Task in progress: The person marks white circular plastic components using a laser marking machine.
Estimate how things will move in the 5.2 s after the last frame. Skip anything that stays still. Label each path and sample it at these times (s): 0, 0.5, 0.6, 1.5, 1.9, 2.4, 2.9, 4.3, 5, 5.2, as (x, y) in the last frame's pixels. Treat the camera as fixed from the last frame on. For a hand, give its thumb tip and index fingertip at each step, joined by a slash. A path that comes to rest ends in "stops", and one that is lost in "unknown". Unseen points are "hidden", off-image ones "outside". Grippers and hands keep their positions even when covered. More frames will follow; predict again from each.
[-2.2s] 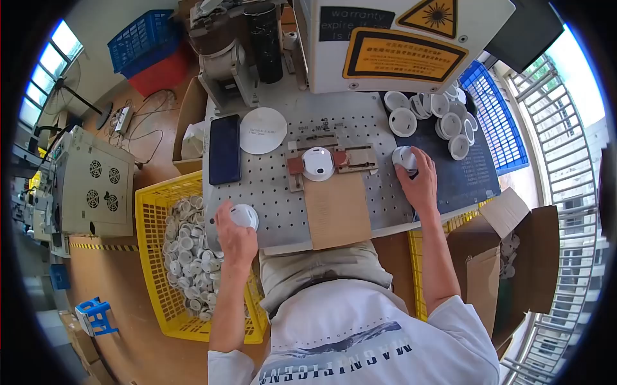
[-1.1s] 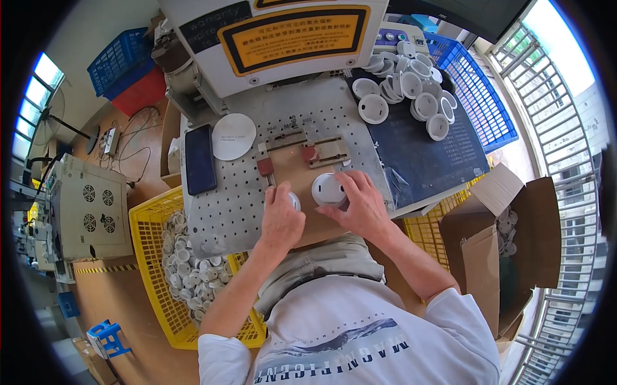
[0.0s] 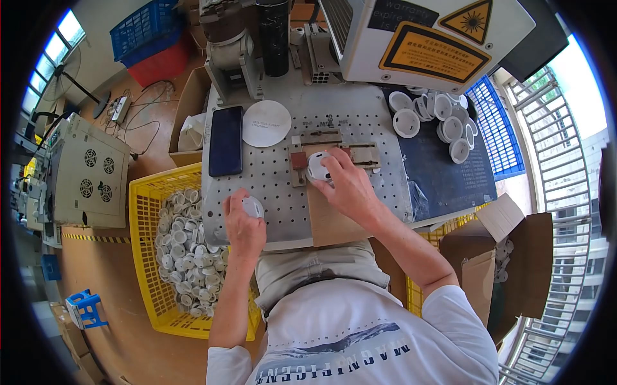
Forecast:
white plastic cup lid: (252, 208) (252, 209) (252, 208) (251, 209) (234, 227) hidden hidden hidden hidden hidden
white plastic cup lid: (321, 167) (321, 165) (320, 166) (317, 157) (321, 159) (321, 159) (325, 158) (259, 214) stops
white plastic cup lid: (406, 123) (406, 123) (406, 123) (406, 123) (406, 117) (411, 117) (401, 175) (322, 172) (321, 168) (319, 158)
left hand: (256, 219)/(254, 214) (256, 220)/(254, 215) (256, 219)/(254, 213) (253, 218)/(252, 206) (229, 235)/(229, 214) (164, 250)/(155, 230) (323, 167)/(319, 166) (263, 224)/(262, 213) stops
right hand: (318, 183)/(327, 163) (316, 182)/(327, 165) (316, 182)/(326, 165) (320, 169)/(327, 151) (398, 124)/(406, 117) (409, 123)/(415, 118) (421, 166)/(423, 157) (321, 187)/(326, 164) (319, 182)/(327, 163) (315, 172)/(324, 154)

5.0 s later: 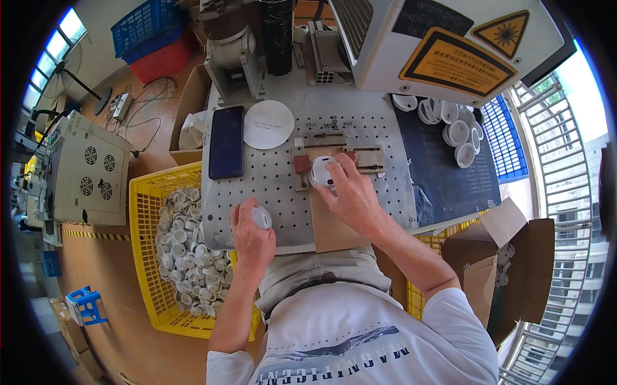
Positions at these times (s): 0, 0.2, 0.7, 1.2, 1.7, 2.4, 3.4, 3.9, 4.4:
white plastic cup lid: (260, 218) (260, 219) (180, 251) hidden hidden hidden hidden hidden hidden
white plastic cup lid: (325, 172) (323, 161) (326, 163) (326, 163) (326, 206) (264, 220) hidden hidden hidden
white plastic cup lid: (405, 101) (405, 101) (405, 101) (408, 116) (389, 198) (325, 174) (324, 163) stops
white plastic cup lid: (465, 155) (465, 155) (465, 155) (465, 155) (465, 155) (465, 155) (465, 155) (457, 155) (450, 156)
left hand: (265, 229)/(263, 219) (264, 228)/(263, 217) (175, 258)/(169, 241) (262, 209)/(265, 196) (323, 219)/(325, 215) (265, 231)/(265, 218) (167, 255)/(168, 257) (288, 222)/(281, 229) (285, 226)/(279, 204)
right hand: (323, 187)/(331, 168) (319, 176)/(328, 157) (405, 154)/(410, 145) (413, 122)/(414, 121) (391, 212)/(401, 185) (326, 190)/(334, 168) (396, 172)/(401, 157) (458, 153)/(465, 152) (452, 169)/(454, 167)

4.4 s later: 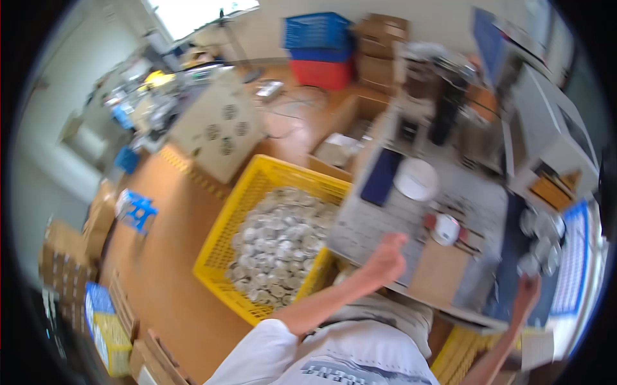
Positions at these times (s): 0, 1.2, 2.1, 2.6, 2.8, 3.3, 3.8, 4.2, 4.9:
white plastic cup lid: (445, 229) (397, 249) (392, 246) (390, 247) (333, 239) hidden hidden hidden hidden
white plastic cup lid: (528, 266) (451, 273) (441, 238) (446, 228) (446, 230) (446, 230) (442, 255) (392, 244) (393, 244)
white plastic cup lid: hidden (541, 249) (541, 249) (541, 249) (541, 249) (543, 249) (505, 263) (450, 261) (441, 245)
left hand: (395, 260)/(402, 242) (392, 256)/(401, 244) (384, 254)/(395, 242) (384, 255)/(394, 244) (328, 243)/(336, 228) (371, 222)/(378, 206) (433, 264)/(434, 262) (387, 251)/(391, 246) (389, 254)/(388, 253)
right hand: (525, 276)/(528, 275) (451, 291)/(464, 262) (440, 247)/(452, 229) (444, 239)/(456, 226) (481, 252)/(489, 244) (535, 257)/(539, 256) (514, 269)/(506, 272) (466, 266)/(474, 250) (441, 261)/(448, 242)

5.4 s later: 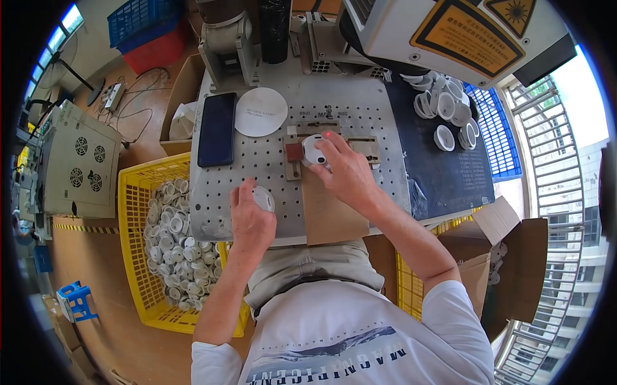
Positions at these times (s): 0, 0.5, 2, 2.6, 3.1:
white plastic cup lid: (262, 199) (161, 245) hidden hidden hidden
white plastic cup lid: (316, 151) (316, 152) (241, 203) stops
white plastic cup lid: (444, 138) (445, 137) (340, 188) (327, 179) (318, 164)
left hand: (262, 212)/(263, 205) (155, 252)/(146, 237) (243, 214)/(244, 210) stops
right hand: (317, 169)/(321, 147) (431, 141)/(442, 131) (348, 213)/(339, 176) (340, 200)/(343, 190) (321, 182)/(328, 165)

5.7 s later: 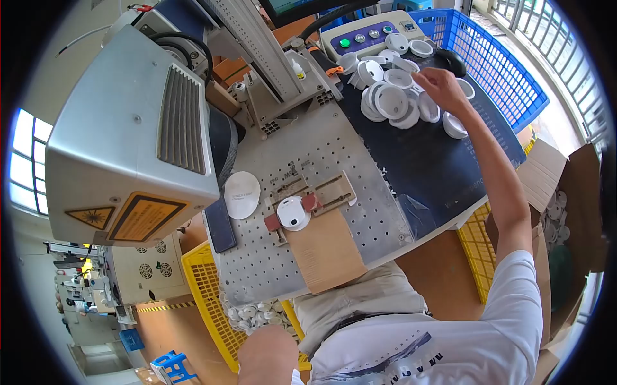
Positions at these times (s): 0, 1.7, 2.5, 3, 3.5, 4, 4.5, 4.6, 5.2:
white plastic cup lid: (294, 213) (294, 213) (294, 213) (292, 213) (297, 255) (265, 265) (267, 265) (266, 265) (250, 285)
white plastic cup lid: hidden (431, 165) (418, 192) (360, 230) (339, 246) (303, 225) (291, 211) stops
white plastic cup lid: hidden (390, 168) (390, 168) (390, 168) (390, 168) (390, 168) (390, 168) (390, 168) (377, 178)
pile of white plastic lids: (397, 91) (392, 115) stops

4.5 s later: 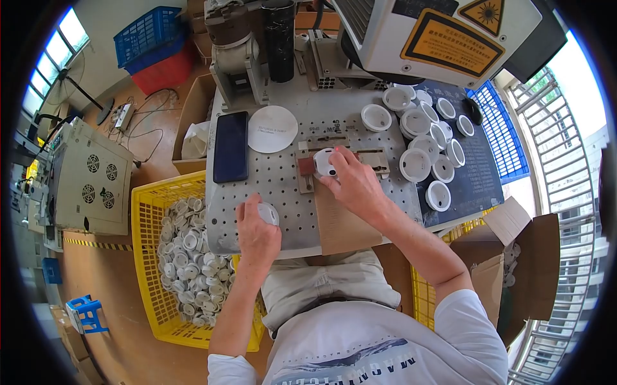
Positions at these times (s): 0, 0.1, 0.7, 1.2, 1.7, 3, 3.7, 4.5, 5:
white plastic cup lid: (268, 215) (267, 215) (244, 231) hidden hidden hidden hidden hidden hidden
white plastic cup lid: (327, 163) (327, 162) (331, 165) (331, 165) (334, 160) (266, 220) (207, 260) hidden hidden
white plastic cup lid: (415, 165) (415, 165) (416, 164) (364, 199) (366, 203) (329, 171) (331, 166) (331, 166) (333, 161)
white plastic cup lid: (376, 117) (376, 117) (376, 117) (376, 117) (376, 117) (376, 117) (374, 117) (373, 187) (371, 198)
left hand: (268, 226)/(268, 216) (267, 226)/(268, 216) (241, 239)/(240, 218) (171, 231)/(165, 218) (342, 176)/(340, 170) (267, 229)/(268, 217) (205, 267)/(200, 249) (246, 228)/(244, 209) (340, 183)/(338, 180)
right hand: (326, 182)/(335, 164) (328, 180)/(337, 163) (411, 183)/(415, 177) (393, 194)/(394, 184) (368, 223)/(370, 193) (332, 185)/(337, 164) (372, 142)/(376, 123) (400, 179)/(394, 186) (385, 216)/(396, 196)

